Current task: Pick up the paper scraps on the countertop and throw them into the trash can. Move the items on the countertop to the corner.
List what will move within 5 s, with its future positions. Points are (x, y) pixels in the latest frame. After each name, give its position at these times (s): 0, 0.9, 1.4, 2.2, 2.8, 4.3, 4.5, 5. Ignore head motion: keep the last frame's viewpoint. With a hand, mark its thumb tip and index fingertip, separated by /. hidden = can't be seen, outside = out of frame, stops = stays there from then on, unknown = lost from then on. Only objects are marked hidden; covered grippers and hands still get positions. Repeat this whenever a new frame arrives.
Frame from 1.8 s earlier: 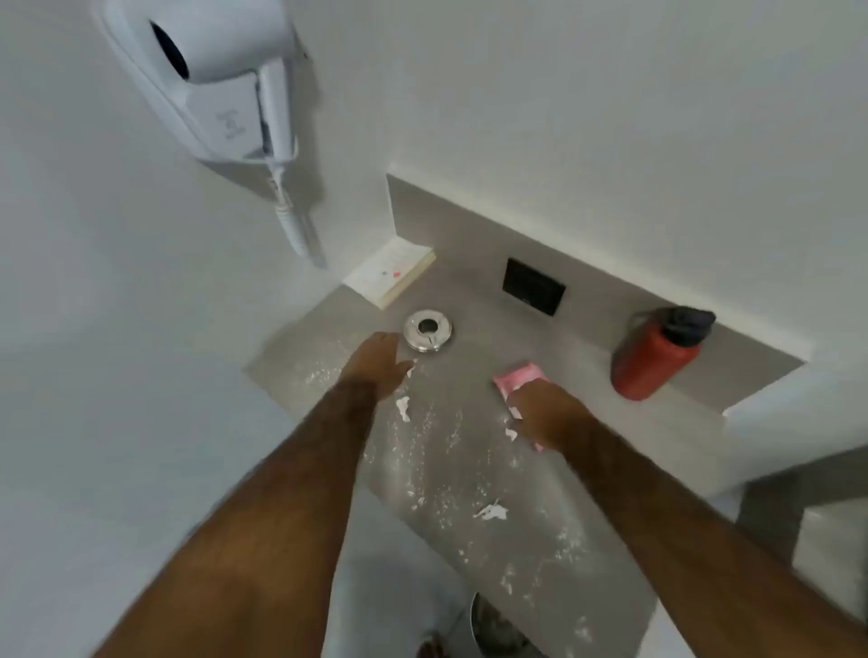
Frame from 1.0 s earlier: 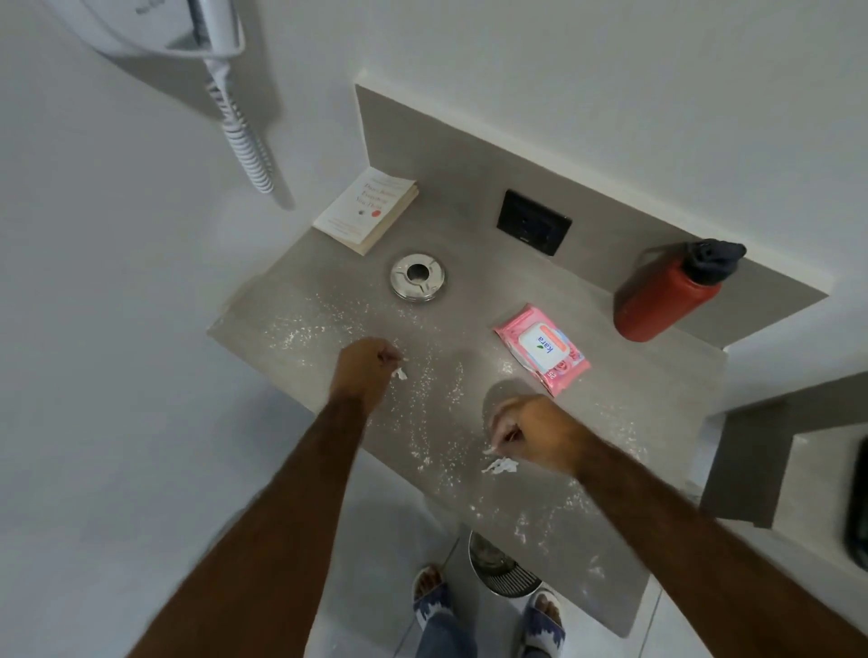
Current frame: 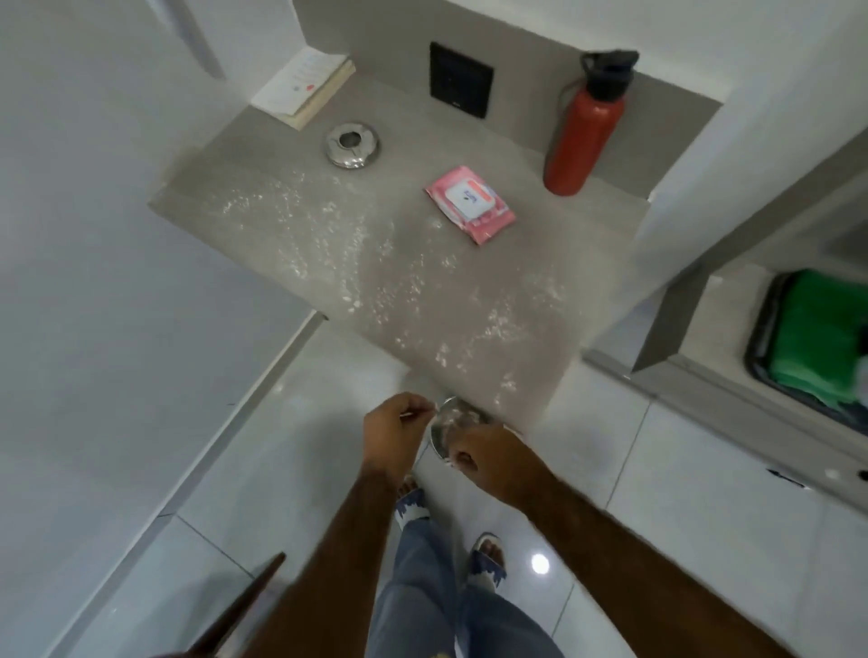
round steel ashtray: (351, 144) (351, 144) (351, 144) (351, 144) (352, 135) (302, 45) stops
pink wet wipes pack: (471, 204) (471, 204) (471, 204) (471, 204) (471, 204) (480, 221) (390, 138) (303, 122)
left hand: (432, 416)/(434, 411) (453, 440)/(449, 441) (470, 461)/(435, 429) (419, 245)/(380, 212) (360, 164)/(346, 138) (459, 218)/(490, 180) (380, 131)/(387, 103) (288, 114)/(297, 67)
right hand: (456, 453)/(458, 455) (488, 439)/(485, 435) (506, 476)/(526, 436) (485, 263)/(528, 224) (482, 249)/(536, 216) stops

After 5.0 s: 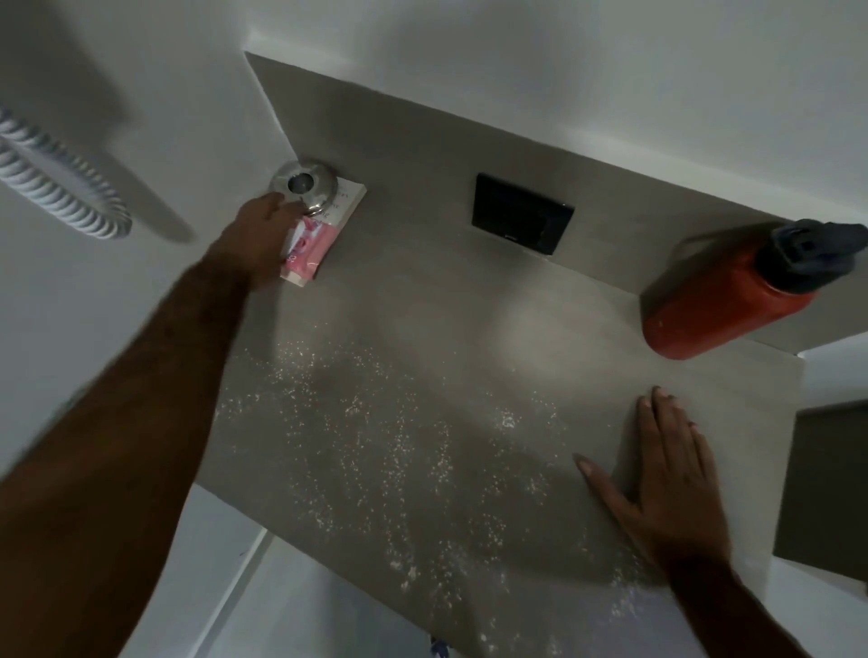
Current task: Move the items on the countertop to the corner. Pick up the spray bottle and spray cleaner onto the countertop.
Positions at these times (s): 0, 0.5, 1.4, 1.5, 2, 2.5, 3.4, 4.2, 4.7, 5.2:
pink wet wipes pack: (304, 244) (285, 244) stops
red water bottle: (739, 296) (739, 296) (367, 185) (355, 168) (362, 173) stops
white spray bottle with yellow trigger: outside outside outside outside outside outside outside (652, 574) (465, 490) (510, 621)
left hand: (287, 273)/(295, 210) (698, 349)/(647, 259) (413, 212)/(354, 177) (401, 191)/(339, 159) (476, 301)/(406, 263) outside/(820, 483) outside (370, 486)/(314, 454) (314, 435)/(261, 411) (312, 439)/(262, 415)
right hand: (590, 460)/(650, 401) (643, 430)/(712, 407) (642, 432)/(710, 407) (643, 432)/(710, 407) (644, 433)/(709, 409) outside outside (610, 518)/(642, 545) (349, 432)/(382, 420) (414, 557)/(443, 560)

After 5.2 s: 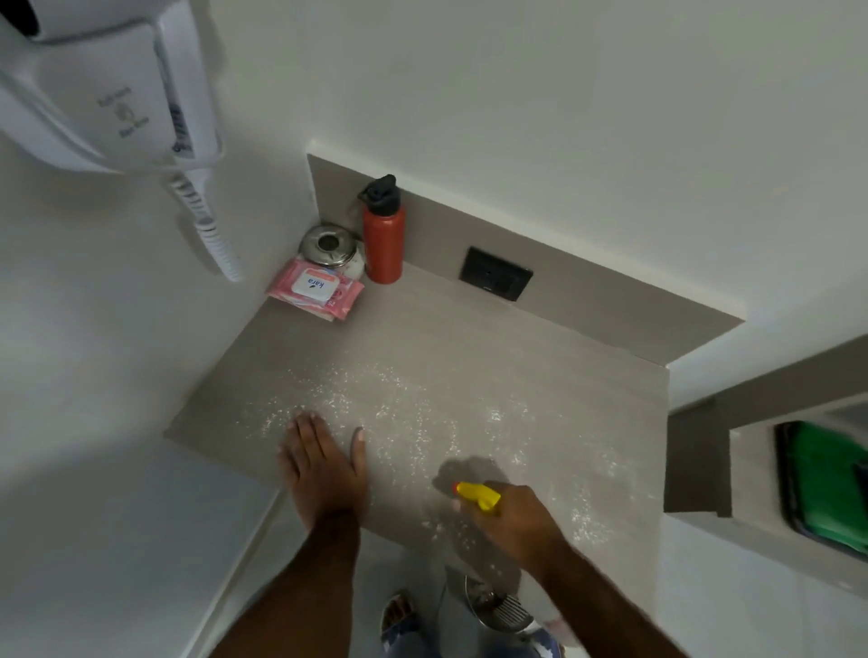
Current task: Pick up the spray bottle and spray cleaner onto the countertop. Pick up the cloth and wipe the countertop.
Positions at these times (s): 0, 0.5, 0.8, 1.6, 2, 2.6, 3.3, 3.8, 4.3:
white spray bottle with yellow trigger: (513, 549) (566, 525) (606, 503) (783, 554) outside outside outside outside hidden
green cloth: (830, 482) (830, 482) (830, 482) (830, 482) (830, 482) (830, 482) outside (803, 465) (393, 477)
left hand: (357, 436)/(309, 422) (358, 436)/(310, 422) (357, 436)/(310, 422) (485, 425)/(431, 393) (792, 506)/(737, 448) (828, 456)/(809, 414) outside (820, 435)/(817, 421) (338, 446)/(337, 435)
right hand: (455, 500)/(468, 507) (518, 455)/(534, 481) (559, 430)/(573, 459) (783, 501)/(789, 503) outside outside outside (771, 509)/(775, 488) (416, 509)/(422, 493)

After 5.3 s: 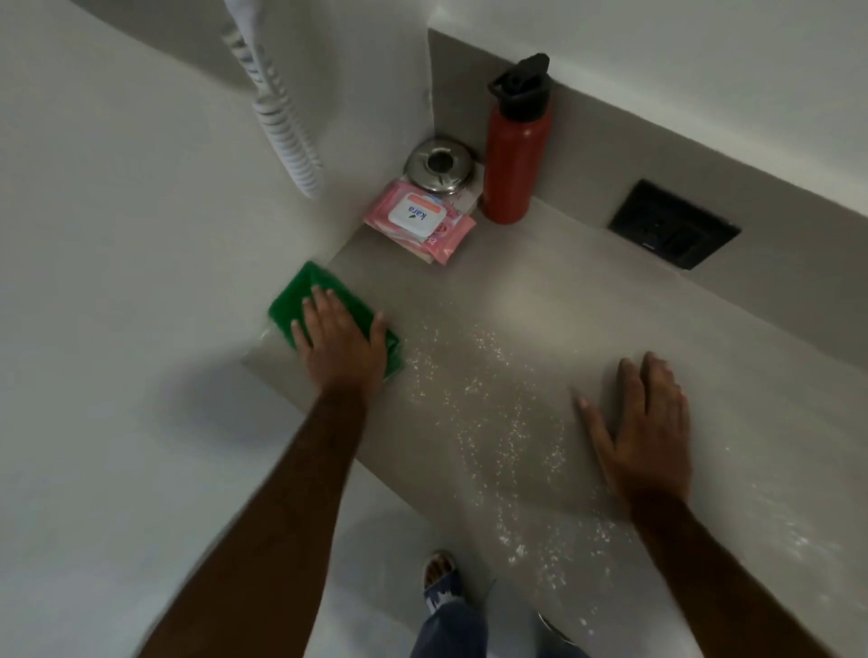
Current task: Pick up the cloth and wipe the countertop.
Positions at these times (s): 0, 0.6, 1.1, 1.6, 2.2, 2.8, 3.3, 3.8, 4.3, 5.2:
green cloth: (330, 317) (313, 348) (360, 280) (305, 350) (310, 374) (482, 446) (561, 362) (428, 465) (524, 544) (507, 533)
left hand: (378, 312)/(326, 296) (357, 350)/(309, 329) (393, 288)/(358, 259) (345, 339)/(296, 324) (345, 385)/(311, 348) (499, 515)/(503, 444) (602, 412)/(588, 346) (464, 514)/(444, 447) (562, 615)/(552, 535) (541, 594)/(533, 517)
right hand: (588, 400)/(632, 366) (591, 396)/(632, 365) (592, 398)/(633, 364) (595, 395)/(635, 363) (601, 395)/(635, 365) (671, 436)/(702, 399) (796, 542)/(841, 524) (808, 550)/(843, 527) (805, 552)/(846, 531) (808, 557)/(849, 534)

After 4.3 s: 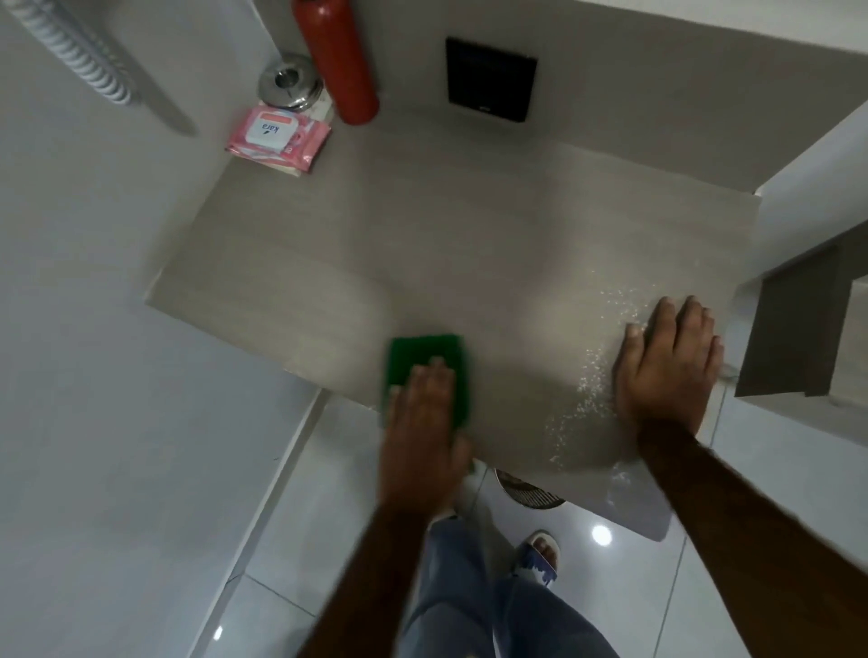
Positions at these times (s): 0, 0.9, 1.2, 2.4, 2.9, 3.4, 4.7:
green cloth: (427, 393) (412, 389) (274, 317) (391, 211) (530, 191) (463, 255) (579, 232)
left hand: (456, 433)/(438, 372) (440, 423)/(420, 363) (308, 321)/(271, 293) (419, 222)/(395, 183) (565, 219)/(547, 171) (492, 280)/(472, 228) (422, 251)/(394, 217)
right hand: (643, 328)/(676, 304) (641, 329)/(676, 304) (642, 326)/(679, 303) (641, 328)/(677, 305) (644, 327)/(675, 303) (655, 340)/(679, 308) (545, 240)/(574, 193)

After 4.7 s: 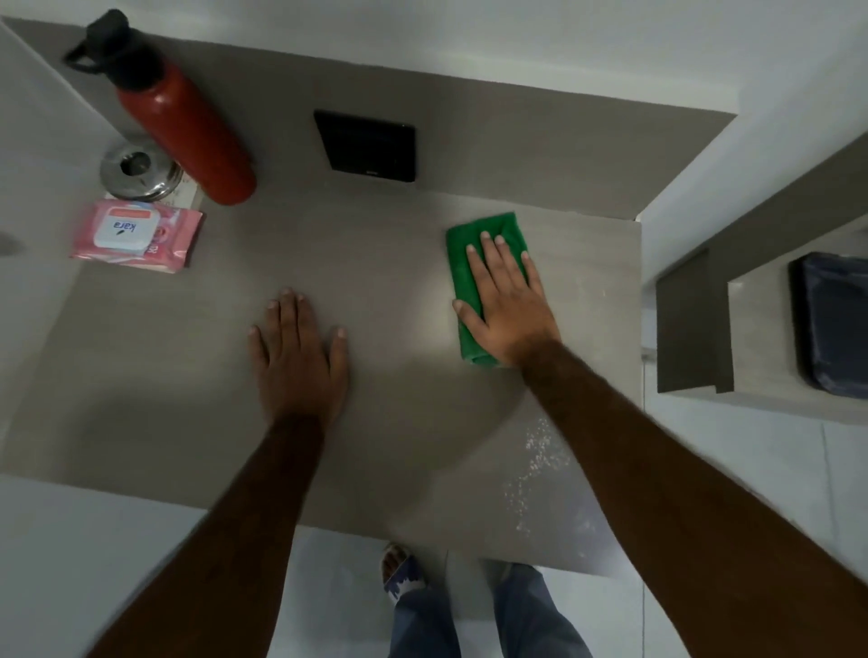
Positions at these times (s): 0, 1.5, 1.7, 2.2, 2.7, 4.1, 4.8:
green cloth: (491, 285) (597, 493) (493, 483) (546, 500) (486, 490) (473, 323) (339, 376)
left hand: (336, 333)/(296, 302) (332, 337)/(294, 306) (333, 338)/(294, 306) (333, 338)/(294, 307) (334, 337)/(295, 303) (333, 333)/(298, 303) (386, 375)/(339, 336)
right hand: (461, 300)/(478, 247) (558, 480)/(601, 439) (455, 484)/(485, 431) (507, 501)/(543, 457) (457, 511)/(485, 451) (440, 327)/(473, 282) (514, 310)/(528, 276)

